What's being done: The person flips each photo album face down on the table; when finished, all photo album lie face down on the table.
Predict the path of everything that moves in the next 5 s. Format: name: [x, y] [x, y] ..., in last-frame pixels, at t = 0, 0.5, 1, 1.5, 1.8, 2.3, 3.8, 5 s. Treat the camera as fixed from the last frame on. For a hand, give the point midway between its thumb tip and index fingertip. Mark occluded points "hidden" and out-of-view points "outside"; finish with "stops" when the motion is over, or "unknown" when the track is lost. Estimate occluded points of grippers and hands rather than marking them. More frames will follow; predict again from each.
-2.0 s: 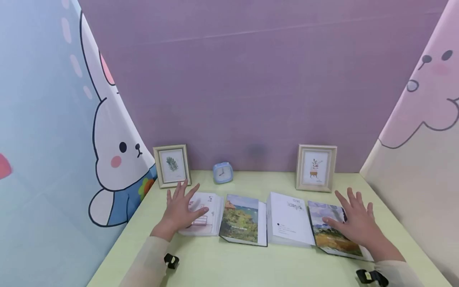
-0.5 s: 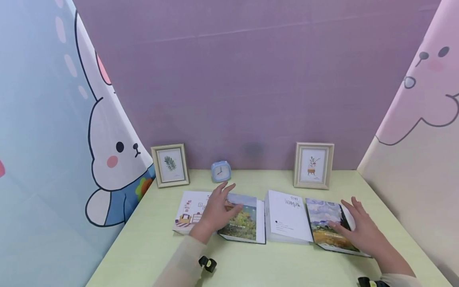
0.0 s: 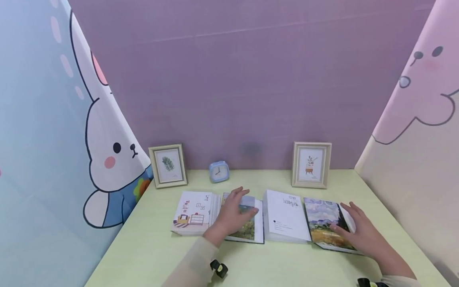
dark green photo album with wheat field and cypress painting: [332, 225] [332, 225] [332, 225] [332, 225] [332, 225] [330, 225] [326, 218] [323, 214]
left hand: [252, 199] [270, 205] [287, 211] [299, 217] [304, 219] [314, 227] [316, 224] [320, 217]
right hand: [335, 215] [336, 223] [338, 227] [339, 229] [339, 229] [339, 229] [333, 224] [329, 218]

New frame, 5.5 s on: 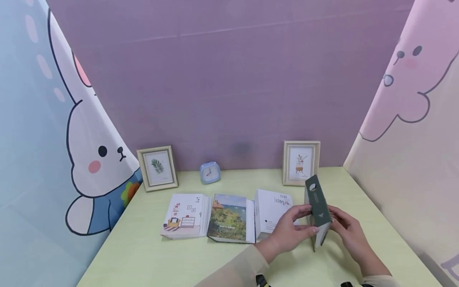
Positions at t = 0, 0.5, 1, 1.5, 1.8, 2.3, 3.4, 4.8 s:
dark green photo album with wheat field and cypress painting: [318, 211] [322, 212] [327, 213] [329, 216] [329, 218] [328, 220] [326, 225] [326, 226]
left hand: [313, 217] [318, 224] [321, 232] [320, 239] [320, 240] [320, 245] [320, 249] [295, 228]
right hand: [325, 212] [334, 208] [344, 208] [347, 207] [347, 209] [346, 217] [345, 226] [317, 216]

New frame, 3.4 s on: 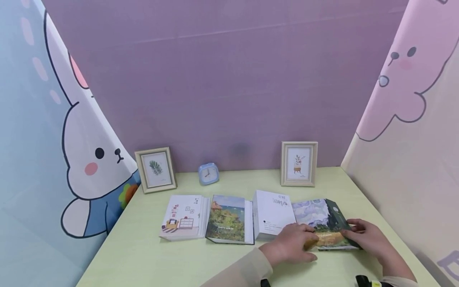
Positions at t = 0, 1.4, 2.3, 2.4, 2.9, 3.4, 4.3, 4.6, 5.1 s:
left hand: [318, 249] [293, 228] [258, 219] [258, 220] [258, 225] [258, 224] [259, 219] [258, 217] [257, 212]
right hand: [343, 226] [316, 217] [288, 225] [287, 225] [285, 228] [286, 228] [282, 226] [279, 225] [277, 222]

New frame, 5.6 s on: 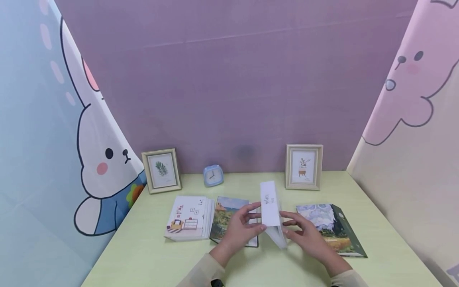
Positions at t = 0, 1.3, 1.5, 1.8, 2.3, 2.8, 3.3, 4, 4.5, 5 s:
white photo album with black lettering: [272, 214] [276, 215] [277, 215] [278, 215] [281, 214] stops
left hand: [262, 216] [266, 220] [267, 221] [268, 222] [272, 229] [273, 233] [273, 234] [275, 236] stops
right hand: [280, 222] [284, 217] [285, 216] [286, 216] [291, 213] stops

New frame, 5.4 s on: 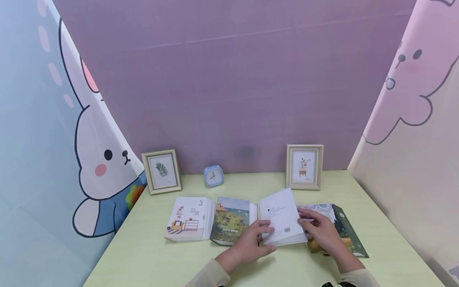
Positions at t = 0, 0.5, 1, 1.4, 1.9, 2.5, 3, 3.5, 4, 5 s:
left hand: [275, 240] [272, 240] [273, 241] [275, 244] [276, 244] [276, 244] [276, 241] [258, 227] [227, 219] [214, 221]
right hand: [296, 216] [296, 221] [297, 223] [298, 226] [300, 226] [300, 226] [300, 219] [287, 212] [264, 214] [240, 227]

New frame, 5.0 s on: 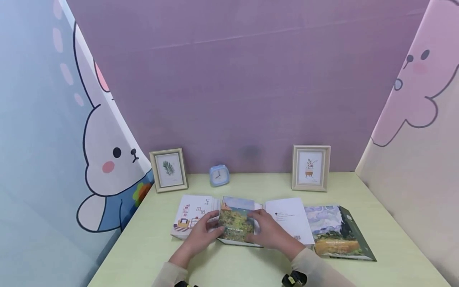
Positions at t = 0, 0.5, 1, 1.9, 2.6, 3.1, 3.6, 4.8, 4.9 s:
left hand: [220, 219] [221, 224] [221, 223] [219, 217] [217, 214] [218, 214] [220, 218] [231, 223] [232, 224]
right hand: [245, 227] [243, 232] [243, 231] [242, 229] [239, 225] [237, 224] [236, 222] [245, 222] [246, 222]

